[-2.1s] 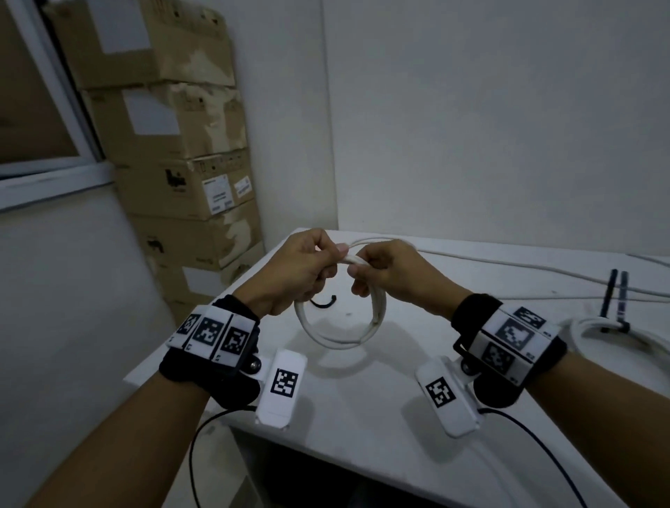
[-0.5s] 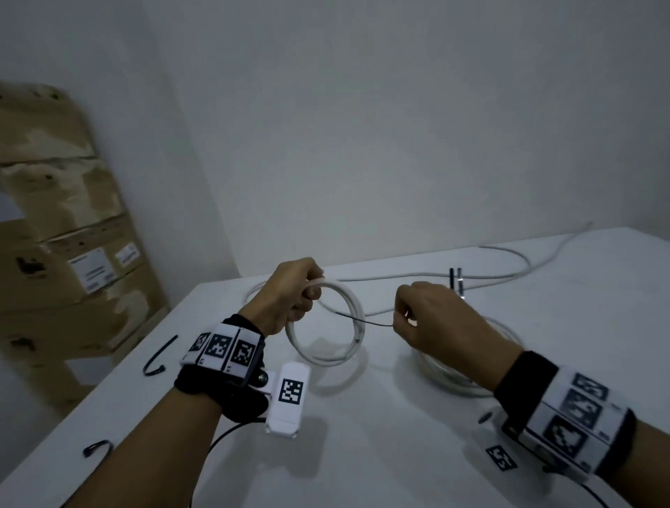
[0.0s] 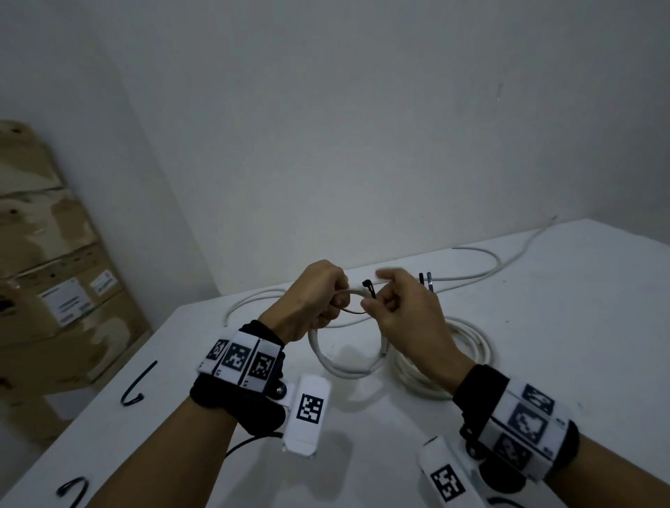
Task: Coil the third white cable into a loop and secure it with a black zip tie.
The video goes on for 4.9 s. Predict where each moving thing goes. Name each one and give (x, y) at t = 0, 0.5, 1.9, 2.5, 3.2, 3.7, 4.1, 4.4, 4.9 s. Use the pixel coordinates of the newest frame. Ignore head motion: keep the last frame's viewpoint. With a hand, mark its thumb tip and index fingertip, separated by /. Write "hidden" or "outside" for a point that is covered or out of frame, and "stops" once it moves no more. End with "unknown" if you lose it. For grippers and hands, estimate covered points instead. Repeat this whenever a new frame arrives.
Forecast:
white cable coil: (351, 369) (350, 378) (356, 380) (362, 378) (374, 341) (373, 345) (372, 346) stops
black zip tie: (368, 287) (356, 294) (339, 278) (347, 279) (367, 262) (366, 267) (364, 270) (366, 279) (365, 284)
left hand: (339, 283)/(336, 285) (341, 290)/(337, 297) (333, 271)/(332, 289) (346, 274)/(351, 279) (343, 262)/(361, 258) (341, 268)/(353, 267) (342, 271)/(355, 271) (348, 270)/(353, 276) (351, 273)/(356, 284)
right hand: (362, 301)/(369, 275) (346, 309)/(372, 318) (340, 303)/(345, 291) (353, 297)/(354, 304) (370, 245)/(370, 265) (369, 251)/(370, 271) (366, 256)/(367, 278) (364, 261)/(369, 283) (365, 265)/(368, 288)

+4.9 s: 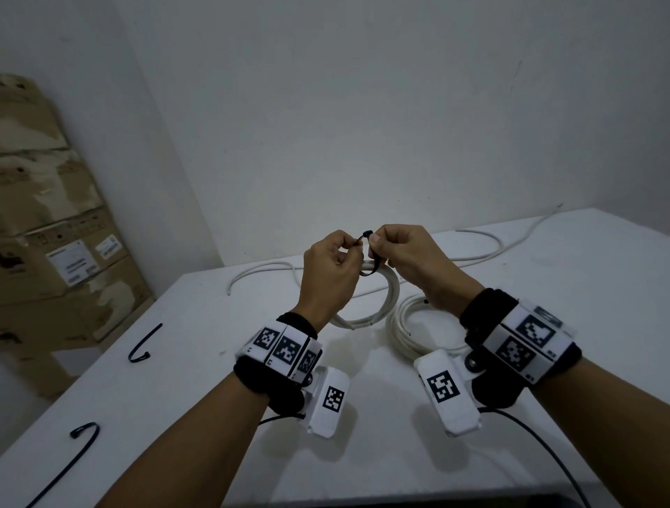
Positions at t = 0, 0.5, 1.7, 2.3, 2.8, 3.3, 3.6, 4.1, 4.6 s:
white cable coil: (371, 317) (373, 321) (389, 356) (399, 386) (388, 369) (390, 377) (408, 399) (414, 402) (416, 388)
black zip tie: (371, 253) (378, 258) (388, 252) (399, 266) (392, 254) (392, 259) (412, 260) (417, 293) (420, 269)
left hand: (357, 243)/(362, 254) (358, 248)/(365, 254) (375, 254)/(376, 259) (386, 274)/(399, 269) (380, 269)/(387, 268) (374, 277)/(383, 279) (398, 281)/(407, 285) (393, 297)/(408, 292) (401, 288)/(410, 287)
right hand: (372, 235)/(373, 257) (376, 236)/(375, 229) (378, 213)/(389, 220) (385, 224)/(395, 231) (380, 214)/(391, 225) (384, 216)/(395, 226) (398, 205)/(410, 216) (423, 188)/(417, 207) (410, 275)/(417, 275)

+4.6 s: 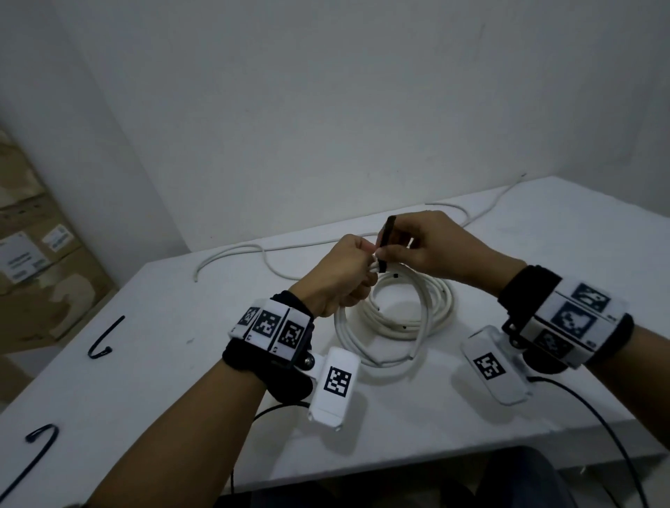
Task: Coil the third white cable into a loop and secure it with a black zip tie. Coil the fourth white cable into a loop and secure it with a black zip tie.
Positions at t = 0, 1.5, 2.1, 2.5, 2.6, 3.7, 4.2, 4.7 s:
white cable coil: (387, 360) (409, 308) (408, 315) (400, 301) stops
black zip tie: (385, 243) (393, 223) (401, 244) stops
long white cable: (314, 243) (314, 243) (314, 243) (314, 243) (314, 243) (386, 121) (351, 13) (259, 125)
left hand: (366, 264)/(373, 262) (380, 275)/(376, 264) (383, 277)/(382, 269) (372, 233)/(366, 242) (366, 232)/(362, 239) (367, 177)/(363, 191) (287, 70)/(295, 82) (250, 94)/(262, 113)
right hand: (374, 250)/(381, 249) (423, 263)/(421, 257) (424, 278)/(427, 272) (442, 237)/(449, 242) (448, 234)/(448, 238) (408, 138)/(408, 145) (442, 107)/(453, 122) (385, 107)/(381, 128)

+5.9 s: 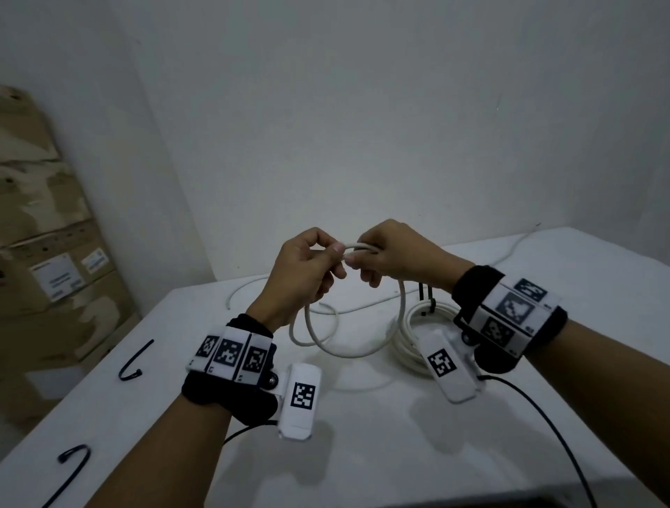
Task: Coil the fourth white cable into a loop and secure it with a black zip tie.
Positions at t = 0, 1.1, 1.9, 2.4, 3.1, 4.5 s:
long white cable: (354, 351) (380, 312) (324, 285) (273, 342) (300, 334) (324, 326)
left hand: (340, 243)/(338, 255) (342, 239)/(357, 251) (277, 226)/(286, 230) (260, 264)/(269, 270) (285, 258)/(297, 264) (307, 255)/(311, 259)
right hand: (343, 256)/(356, 267) (377, 225)/(374, 250) (357, 293)/(347, 305) (333, 268)/(317, 255) (349, 246)/(340, 236) (357, 255)/(339, 242)

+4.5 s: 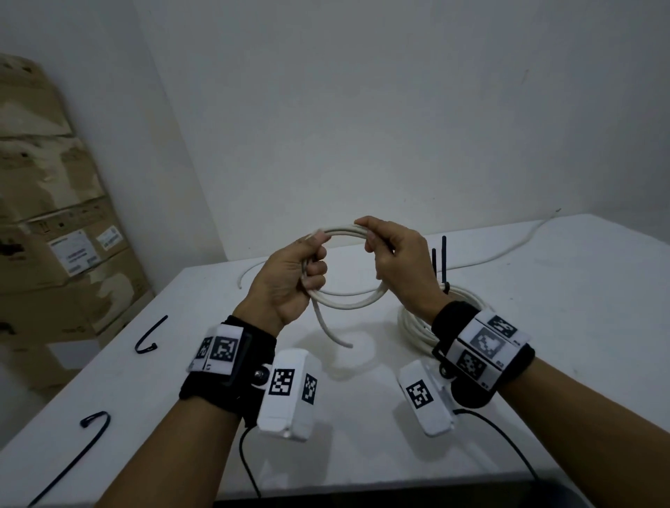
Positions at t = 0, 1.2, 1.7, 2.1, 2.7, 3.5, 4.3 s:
long white cable: (348, 300) (329, 294) (339, 303) (338, 340) (231, 357) (10, 475) (256, 351)
black zip tie: (82, 454) (82, 454) (82, 454) (82, 454) (65, 461) (44, 471) (321, 291)
left hand: (323, 233)/(327, 237) (284, 235)/(295, 239) (301, 234)/(312, 243) (339, 246)/(328, 262) (228, 275)/(221, 285) outside (239, 275)/(241, 282)
right hand: (374, 234)/(355, 221) (358, 271)/(335, 277) (352, 272)/(368, 258) (335, 263)/(335, 265) (258, 287)/(268, 294) (106, 443)/(88, 449) (337, 275)/(335, 285)

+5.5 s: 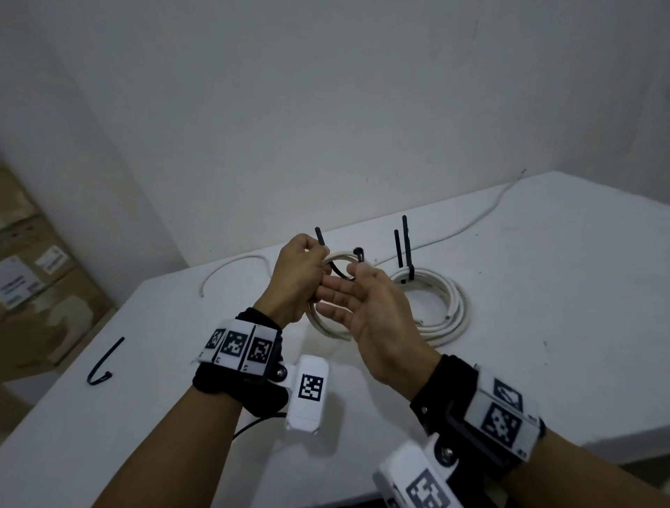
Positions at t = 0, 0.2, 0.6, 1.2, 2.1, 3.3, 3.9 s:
long white cable: (328, 329) (331, 333) (345, 315) (345, 306) (349, 303) (357, 352) (371, 351)
black zip tie: (341, 272) (334, 252) (343, 257) (342, 249) (346, 262) (348, 275) (355, 227)
left hand: (325, 248)/(325, 254) (325, 249)/(330, 249) (328, 247)/(333, 250) (336, 248)/(334, 260) (335, 251)/(334, 264) (343, 255)/(354, 255) (354, 248)/(357, 262)
right hand: (354, 264)/(333, 266) (348, 262)/(336, 273) (356, 248)/(349, 260) (350, 256)/(342, 266) (352, 255)/(348, 277) (351, 237)/(353, 241) (364, 172)/(362, 190)

